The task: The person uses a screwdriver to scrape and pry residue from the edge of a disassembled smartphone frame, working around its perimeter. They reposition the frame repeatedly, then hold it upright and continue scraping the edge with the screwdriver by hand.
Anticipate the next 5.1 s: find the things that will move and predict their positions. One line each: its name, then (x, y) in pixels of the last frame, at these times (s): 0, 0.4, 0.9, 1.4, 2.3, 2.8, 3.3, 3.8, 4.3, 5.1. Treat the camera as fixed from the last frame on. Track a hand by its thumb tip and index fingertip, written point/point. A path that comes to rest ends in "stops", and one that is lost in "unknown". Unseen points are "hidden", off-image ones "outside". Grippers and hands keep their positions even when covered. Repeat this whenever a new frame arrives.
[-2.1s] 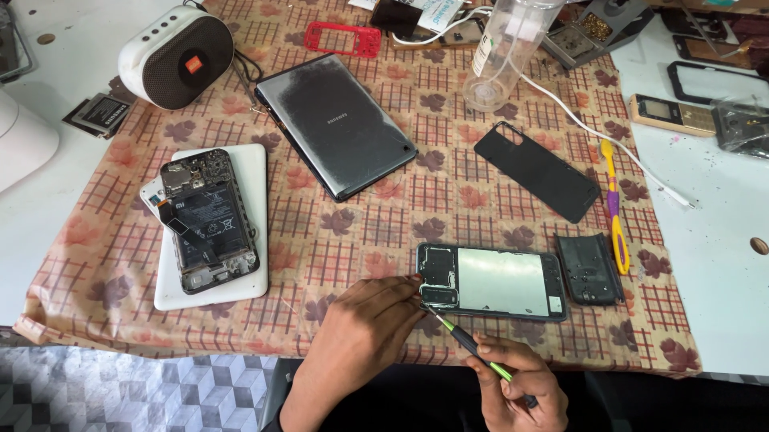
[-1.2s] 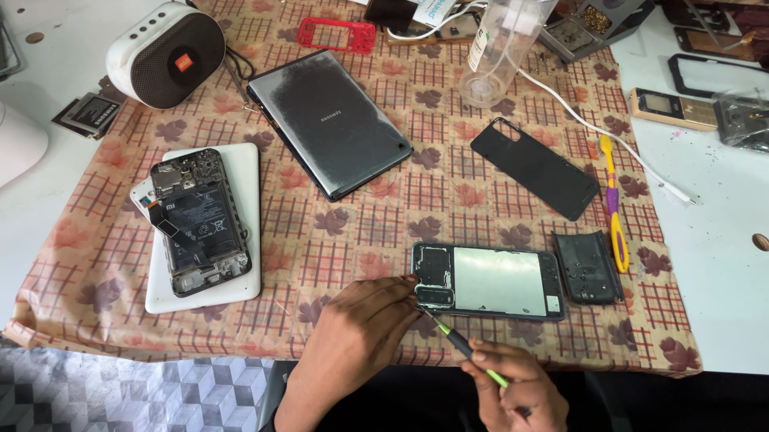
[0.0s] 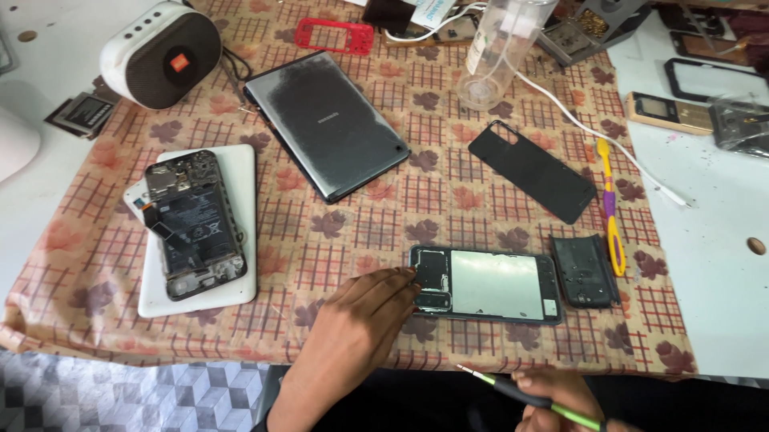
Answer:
green and black screwdriver: (535, 398) (555, 375) (556, 378) (556, 379) (551, 379) (548, 379) (552, 374) (528, 380) (517, 387) (532, 381)
left hand: (402, 313)/(412, 288) (409, 306)/(409, 246) (425, 327)/(421, 265) (428, 339)/(458, 237) (421, 301)/(462, 232) (402, 282)/(461, 254) (409, 297)/(441, 268) (430, 339)/(437, 282) (429, 336)/(438, 272) (425, 316)/(430, 266)
right hand: (535, 393)/(528, 370) (570, 365)/(609, 364) (568, 372)/(609, 361) (567, 371)/(610, 359) (565, 371)/(609, 361) (558, 372)/(603, 358) (562, 379)/(609, 375) (517, 383)/(540, 365) (508, 391)/(533, 377) (527, 376)/(533, 358)

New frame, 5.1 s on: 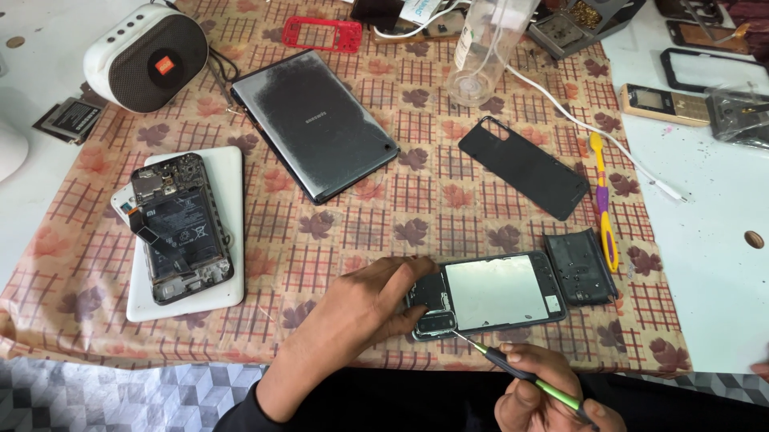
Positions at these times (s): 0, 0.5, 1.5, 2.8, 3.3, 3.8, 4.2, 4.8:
green and black screwdriver: (529, 378) (494, 396) (499, 359) (467, 335) (454, 328) (468, 314) (472, 328) (472, 340)
left hand: (420, 315)/(424, 265) (421, 310)/(425, 268) (428, 308)/(430, 271) (431, 309)/(433, 272) (428, 309)/(432, 271) (431, 307)/(430, 278) (430, 309)/(428, 290) (421, 313)/(425, 293)
right hand: (524, 373)/(530, 355) (491, 396)/(497, 374) (493, 365)/(543, 355) (449, 361)/(478, 327) (426, 343)/(473, 297) (456, 342)/(488, 304) (463, 347)/(488, 312) (457, 356)/(490, 333)

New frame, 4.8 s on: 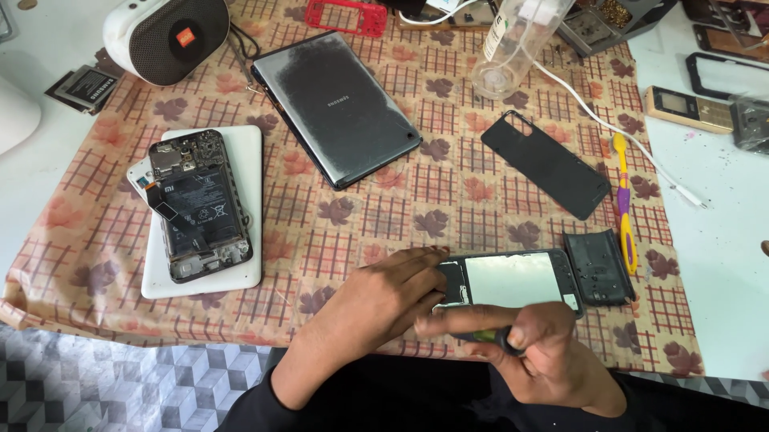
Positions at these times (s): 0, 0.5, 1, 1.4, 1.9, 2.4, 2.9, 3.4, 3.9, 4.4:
green and black screwdriver: (483, 335) (461, 326) (502, 325) (531, 330) (508, 337) (506, 341) (453, 382) (479, 386) (491, 384) (489, 333)
left hand: (430, 305)/(435, 286) (436, 305)/(435, 284) (437, 300)/(436, 285) (432, 343)/(435, 327) (418, 343)/(430, 326) (420, 342)/(428, 327) (423, 345)/(429, 329) (425, 344)/(428, 328) (424, 345)/(430, 330) (434, 346)/(428, 259)
right hand: (467, 350)/(503, 328) (440, 357)/(483, 329) (495, 333)/(551, 314) (523, 333)/(603, 314) (491, 340)/(560, 328) (489, 351)/(559, 341) (455, 397)/(463, 387) (478, 403)/(484, 376) (478, 380)/(487, 367) (472, 347)/(535, 334)

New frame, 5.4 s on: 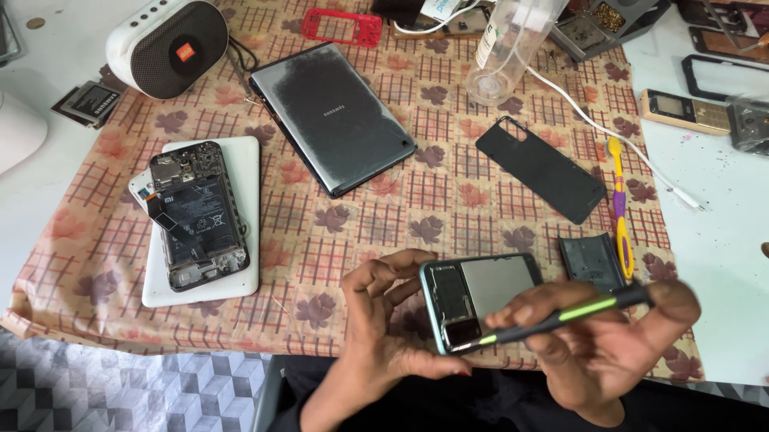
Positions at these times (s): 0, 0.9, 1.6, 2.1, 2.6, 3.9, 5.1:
green and black screwdriver: (553, 320) (604, 199) (519, 158) (502, 151) (504, 157) (474, 269) (528, 279)
smartphone frame with silver panel: (483, 301) (455, 234) (467, 266) (469, 268) (469, 265) (456, 241) (480, 297)
left hand: (463, 372)/(393, 269) (410, 133)/(471, 154) (420, 159)/(482, 197) (421, 156)/(484, 187) (422, 155)/(480, 190) (417, 158)/(445, 160) (422, 284)/(421, 262)
right hand: (540, 329)/(643, 279) (568, 208)/(687, 184) (494, 177)/(567, 136) (478, 169)/(541, 124) (480, 175)/(546, 129) (445, 316)/(501, 216) (529, 332)/(494, 253)

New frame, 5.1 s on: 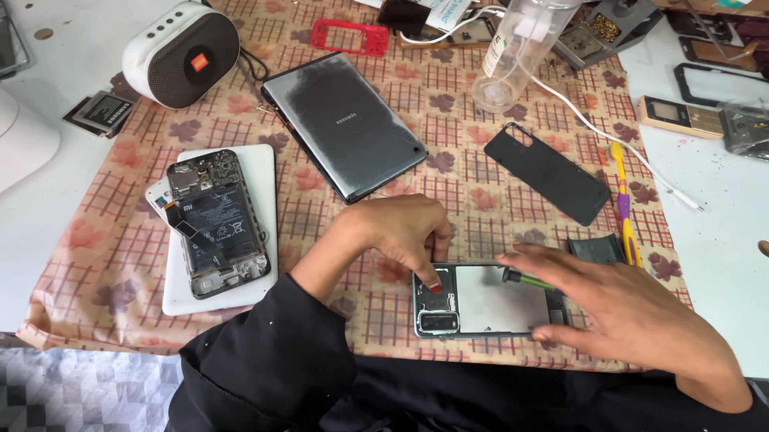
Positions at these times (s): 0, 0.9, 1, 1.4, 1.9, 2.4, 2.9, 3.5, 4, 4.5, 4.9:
green and black screwdriver: (532, 281) (463, 317) (463, 316) (460, 321) (454, 327) (426, 331) (437, 323) (440, 334) (437, 330) (460, 311) (448, 314)
right hand: (535, 333)/(498, 256) (449, 334)/(495, 295) (449, 338)/(490, 298) (446, 347)/(482, 304) (436, 349)/(465, 313) (419, 354)/(427, 328) (423, 350)/(440, 310) (448, 349)/(457, 320) (430, 352)/(445, 322) (426, 334)/(477, 281) (439, 341)/(470, 298)

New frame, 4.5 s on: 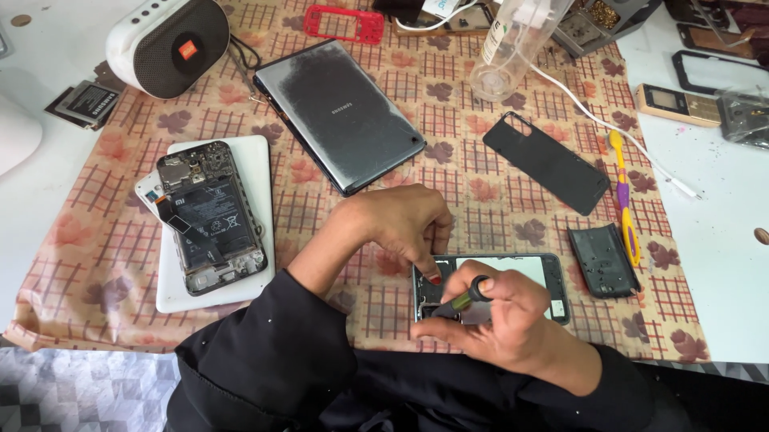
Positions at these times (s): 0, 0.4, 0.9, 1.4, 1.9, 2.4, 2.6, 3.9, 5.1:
green and black screwdriver: (459, 302) (447, 306) (404, 334) (396, 294) (414, 299) (375, 327) (403, 302) (683, 297) (678, 298)
smartphone frame with silver panel: (490, 289) (487, 290) (473, 289) (472, 291) (472, 291) (466, 292) (465, 292) (467, 295) (458, 300)
left hand: (425, 280)/(427, 255) (419, 278)/(426, 256) (411, 283)/(411, 259) (401, 278)/(409, 256) (407, 278)/(414, 254) (399, 279)/(403, 259) (396, 275)/(410, 256) (391, 254)/(406, 242) (454, 285)/(450, 268)
right hand: (425, 326)/(477, 272) (438, 333)/(470, 289) (395, 356)/(421, 336) (374, 329)/(410, 286) (386, 333)/(431, 294) (360, 338)/(386, 325) (387, 336)/(411, 304) (640, 301)/(747, 302) (632, 300)/(749, 303)

